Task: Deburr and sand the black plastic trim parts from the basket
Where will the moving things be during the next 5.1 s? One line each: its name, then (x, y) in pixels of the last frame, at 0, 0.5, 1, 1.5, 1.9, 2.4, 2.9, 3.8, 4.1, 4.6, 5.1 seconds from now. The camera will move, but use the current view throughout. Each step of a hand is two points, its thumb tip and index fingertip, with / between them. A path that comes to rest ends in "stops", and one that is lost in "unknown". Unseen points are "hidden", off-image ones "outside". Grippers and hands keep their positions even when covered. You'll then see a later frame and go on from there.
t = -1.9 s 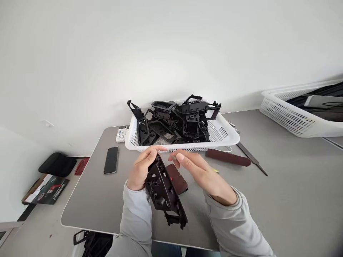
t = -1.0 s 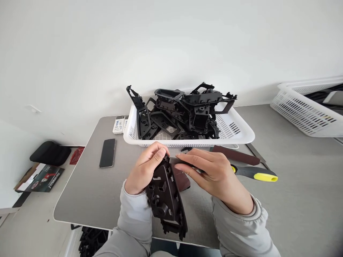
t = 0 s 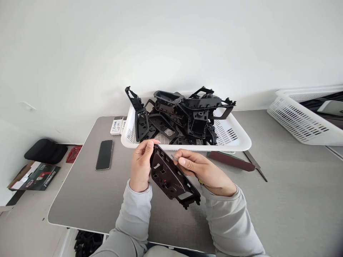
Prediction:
black plastic trim part: (171, 177) (175, 182) (172, 187) (171, 195) (171, 194) (176, 191) (177, 186) (183, 174) (176, 167) (172, 162) (172, 152)
flat file with black and yellow handle: (178, 157) (176, 160) (186, 158) (190, 165) (190, 165) (177, 163) (193, 168) (199, 154) (211, 160) (212, 151) (205, 142)
left hand: (152, 140)/(158, 145) (166, 152)/(163, 148) (168, 148)/(168, 155) (170, 150)/(171, 155) (169, 149)/(166, 158) (164, 156)/(155, 156) (165, 156)/(155, 156) (171, 162)/(170, 153) (164, 151)/(170, 150) (164, 150)/(168, 146) (154, 144)/(139, 126)
right hand: (177, 157)/(178, 165) (177, 158)/(177, 167) (178, 157)/(174, 155) (174, 165)/(170, 163) (174, 166)/(171, 166) (178, 160)/(173, 166) (175, 167)/(165, 165) (181, 152)/(181, 158) (206, 138)/(192, 145) (199, 140)/(191, 150) (213, 134)/(187, 139)

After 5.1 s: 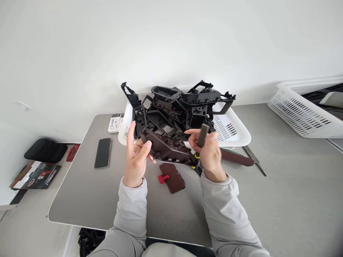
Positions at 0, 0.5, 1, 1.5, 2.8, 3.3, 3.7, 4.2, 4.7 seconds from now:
black plastic trim part: (169, 148) (165, 117) (165, 118) (164, 121) (159, 137) (164, 135) (162, 134) (168, 138) (170, 138)
flat file with black and yellow handle: (203, 138) (204, 151) (187, 159) (189, 159) (195, 155) (193, 160) (194, 159) (179, 148) (186, 148)
left hand: (151, 141)/(135, 123) (155, 142)/(141, 125) (157, 146)/(151, 132) (151, 144)/(146, 133) (154, 143)/(146, 137) (165, 149)/(156, 137) (160, 145)/(151, 136) (160, 140)/(153, 143) (167, 145)/(150, 145)
right hand: (211, 129)/(184, 135) (204, 150)/(193, 147) (175, 154)/(168, 145) (177, 154)/(171, 147) (180, 150)/(173, 143) (178, 153)/(175, 147) (179, 151)/(175, 145) (177, 151)/(169, 148) (183, 151)/(180, 150)

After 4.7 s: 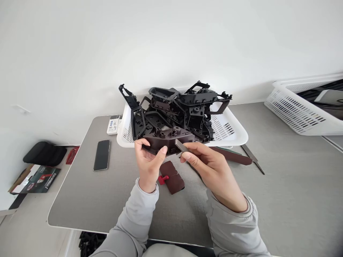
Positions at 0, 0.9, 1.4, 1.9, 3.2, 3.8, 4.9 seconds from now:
black plastic trim part: (167, 139) (164, 140) (165, 149) (164, 138) (163, 136) (161, 135) (152, 136)
flat file with black and yellow handle: (183, 148) (190, 167) (197, 164) (191, 157) (192, 162) (201, 147) (179, 149)
left hand: (165, 146)/(148, 146) (152, 145)/(148, 148) (157, 149)/(145, 148) (157, 146)/(150, 145) (154, 152)/(149, 149) (147, 144)/(139, 143) (160, 145)/(127, 130)
right hand: (181, 152)/(178, 150) (176, 160)/(171, 154) (179, 159)/(176, 153) (180, 156)/(178, 150) (182, 161)/(175, 156) (203, 148)/(192, 142) (177, 152)/(170, 144)

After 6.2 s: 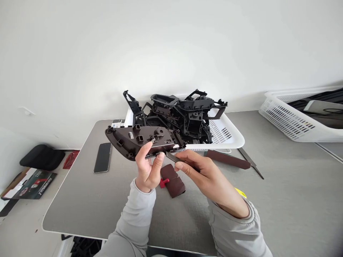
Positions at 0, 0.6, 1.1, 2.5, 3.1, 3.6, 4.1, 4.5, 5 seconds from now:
black plastic trim part: (147, 140) (151, 138) (147, 140) (135, 144) (151, 140) (140, 138) (128, 155) (124, 193) (137, 216)
flat file with black and yellow handle: (188, 165) (186, 154) (178, 153) (187, 159) (180, 147) (180, 152) (190, 192) (187, 231) outside
left hand: (162, 157)/(147, 144) (152, 147)/(142, 134) (165, 147)/(138, 131) (161, 151)/(144, 136) (164, 146)/(141, 129) (156, 144)/(150, 133) (154, 171)/(153, 155) (145, 209)/(147, 191) (152, 237)/(149, 213)
right hand: (175, 163)/(171, 163) (186, 154)/(178, 153) (176, 153)/(172, 154) (176, 153)/(174, 149) (180, 149)/(174, 147) (174, 152)/(170, 149) (173, 186)/(165, 175) (170, 224)/(163, 208) (172, 255)/(165, 233)

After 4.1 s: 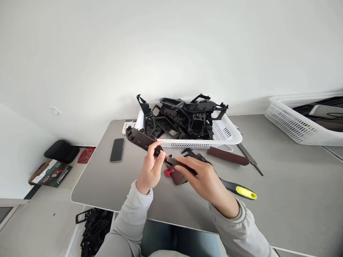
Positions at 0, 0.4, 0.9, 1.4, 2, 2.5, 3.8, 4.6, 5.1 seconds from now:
black plastic trim part: (144, 141) (139, 171) (148, 187) (148, 193) (149, 195) (149, 194) (158, 194) (152, 185) (151, 185)
flat file with black and yellow handle: (190, 170) (187, 201) (190, 220) (188, 227) (185, 232) (187, 228) (184, 253) (180, 248) (180, 249)
left hand: (163, 153)/(163, 143) (155, 181)/(156, 172) (160, 200)/(157, 188) (162, 205)/(155, 194) (163, 208)/(156, 197) (159, 205)/(155, 197) (156, 210)/(154, 207) (161, 213)/(160, 207) (160, 214)/(159, 208)
right hand: (177, 165)/(171, 159) (174, 194)/(169, 186) (175, 215)/(169, 205) (174, 220)/(168, 211) (173, 222)/(169, 211) (173, 220)/(169, 210) (172, 220)/(167, 213) (171, 226)/(167, 229) (170, 227)/(167, 231)

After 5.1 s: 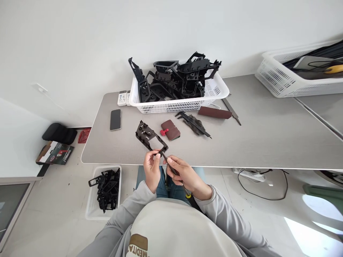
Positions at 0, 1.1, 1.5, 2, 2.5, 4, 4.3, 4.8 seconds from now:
black plastic trim part: (150, 137) (155, 142) (155, 143) (156, 143) (160, 143) (146, 145) (146, 145) (152, 142)
flat file with black and yellow handle: (174, 170) (179, 160) (180, 160) (183, 160) (182, 168) (175, 159) (175, 157) (171, 160)
left hand: (158, 153)/(157, 153) (162, 155)/(162, 155) (164, 157)/(165, 157) (161, 155)/(162, 155) (157, 153)/(154, 154) (154, 155)/(153, 151) (154, 154)/(152, 152) (154, 151)/(145, 152)
right hand: (166, 157)/(164, 164) (167, 158)/(165, 162) (169, 160)/(170, 164) (168, 156)/(168, 161) (169, 152)/(172, 157) (175, 160)/(171, 156) (175, 158)/(171, 154) (169, 157)/(167, 162)

